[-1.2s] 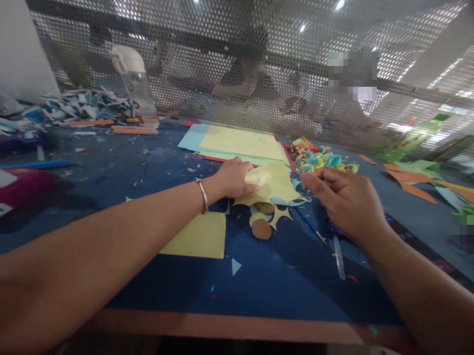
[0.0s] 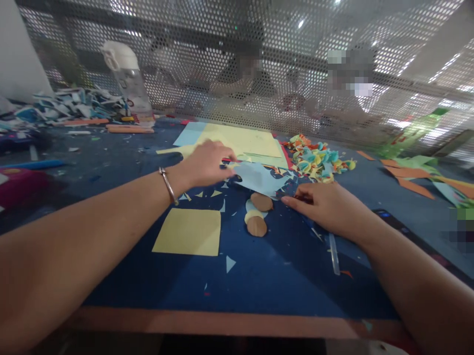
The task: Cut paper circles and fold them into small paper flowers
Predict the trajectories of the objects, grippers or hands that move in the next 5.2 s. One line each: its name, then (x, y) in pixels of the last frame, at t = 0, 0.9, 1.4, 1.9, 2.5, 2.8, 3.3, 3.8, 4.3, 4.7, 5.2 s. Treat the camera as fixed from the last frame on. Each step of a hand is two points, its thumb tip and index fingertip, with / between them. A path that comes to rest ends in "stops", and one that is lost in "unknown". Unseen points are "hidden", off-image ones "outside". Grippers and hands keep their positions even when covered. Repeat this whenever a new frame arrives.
light blue paper sheet with jagged cut edges: (268, 163) (241, 141) (231, 149) stops
small thread snips: (292, 195) (289, 180) (287, 200) (282, 205) (282, 203) (282, 202) (280, 200) (291, 197) stops
brown cardboard circle: (261, 201) (261, 201) (261, 201) (261, 206) (254, 192) hidden hidden hidden hidden hidden hidden
creased brown cardboard circle: (257, 227) (257, 227) (257, 227) (258, 229) (255, 240) stops
small light blue paper circle: (250, 206) (250, 206) (250, 206) (250, 206) (250, 206) (259, 207) (262, 190) (273, 193) (270, 191) (267, 194) (275, 184)
right hand: (284, 198)/(303, 210) (287, 186)/(303, 196) (284, 202)/(294, 205) (284, 212)/(292, 212) (286, 211)/(294, 210) (284, 207)/(293, 206) (280, 206)/(282, 201) (289, 198)/(281, 199) (288, 198)/(280, 197) (286, 201)/(275, 200) (289, 190)/(289, 196)

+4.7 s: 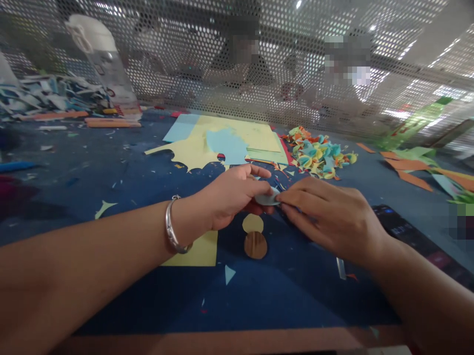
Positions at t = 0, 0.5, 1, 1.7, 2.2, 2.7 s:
small light blue paper circle: (267, 196) (276, 186) (278, 185) (276, 178) (275, 182) (283, 185)
left hand: (274, 190)/(271, 177) (281, 175)/(279, 179) (291, 194)/(285, 177) (286, 191)/(282, 176) (292, 195)/(277, 180) (292, 188)/(274, 173)
right hand: (289, 204)/(276, 203) (292, 192)/(292, 198) (288, 194)/(291, 200) (287, 189)/(287, 194) (286, 193)/(293, 193) (285, 190)/(288, 182)

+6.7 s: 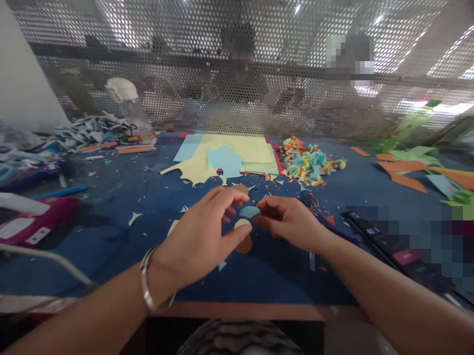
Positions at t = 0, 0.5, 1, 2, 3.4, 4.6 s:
left hand: (245, 233)/(245, 213) (255, 219)/(248, 223) (252, 212)/(240, 219) (244, 207)/(244, 208) (249, 218)/(249, 228) (249, 221)/(249, 229)
right hand: (253, 221)/(260, 222) (248, 217)/(258, 223) (248, 209)/(260, 218) (255, 214)/(250, 211) (251, 216)/(254, 221) (251, 219)/(255, 222)

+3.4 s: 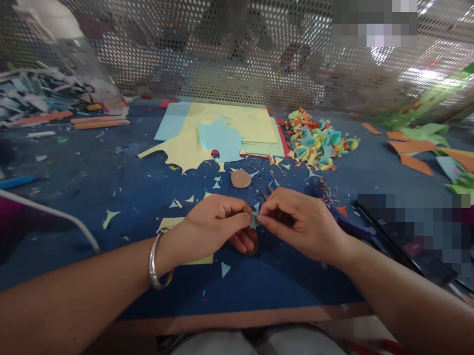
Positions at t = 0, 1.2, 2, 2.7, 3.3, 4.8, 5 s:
small light blue paper circle: (256, 215) (257, 215) (253, 215) (254, 212) (256, 210) (259, 204) (259, 204)
left hand: (258, 219)/(258, 232) (259, 224)/(258, 233) (254, 223)/(257, 229) (264, 220)/(256, 229) (262, 218)/(256, 227) (246, 199)/(242, 186) (243, 193)/(240, 176)
right hand: (261, 217)/(264, 222) (261, 221)/(266, 225) (259, 216)/(262, 220) (263, 208)/(267, 218) (264, 208)/(270, 218) (262, 221)/(266, 218) (249, 254)/(253, 239)

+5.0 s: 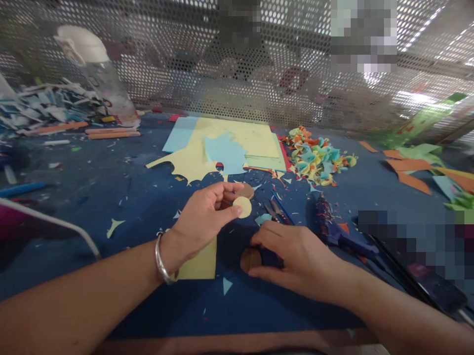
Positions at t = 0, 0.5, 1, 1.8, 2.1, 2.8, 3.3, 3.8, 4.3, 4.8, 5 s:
small yellow paper circle: (242, 207) (244, 211) (253, 225) (259, 231) (259, 232) (257, 233) (256, 236) (263, 237) (260, 236) (255, 227) (252, 222)
left hand: (248, 207)/(245, 190) (250, 207)/(244, 199) (264, 224)/(255, 219) (263, 236)/(263, 233) (257, 233)/(261, 233) (255, 238)/(259, 234) (245, 245)/(254, 237) (252, 244)/(255, 245) (257, 240)/(261, 236) (261, 227)/(258, 228) (257, 220)/(253, 222)
right hand: (252, 269)/(256, 254) (260, 254)/(259, 250) (268, 232)/(262, 236) (271, 231)/(270, 238) (268, 231)/(266, 232) (268, 237)/(268, 243) (269, 238)/(270, 246) (273, 239)/(271, 246) (274, 239)/(273, 246) (273, 230)/(267, 232) (270, 233)/(261, 230)

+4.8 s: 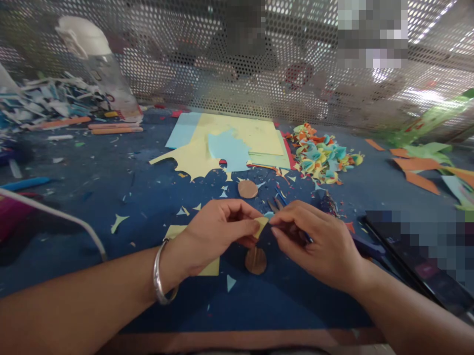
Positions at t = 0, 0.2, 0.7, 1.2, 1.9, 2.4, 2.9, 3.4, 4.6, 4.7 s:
left hand: (267, 225)/(264, 226) (262, 218)/(258, 220) (263, 220)/(255, 224) (274, 231)/(272, 238) (261, 227)/(262, 239) (268, 231)/(271, 239) (275, 238)/(270, 242) (267, 239)/(266, 243) (270, 237)/(263, 250) (271, 239)/(264, 254)
right hand: (279, 229)/(273, 230) (276, 232)/(267, 229) (271, 238)/(265, 238) (278, 231)/(275, 238) (272, 241)/(267, 240) (274, 236)/(270, 241) (273, 232)/(273, 237) (273, 231)/(272, 230) (272, 230)/(271, 237) (272, 232)/(271, 239)

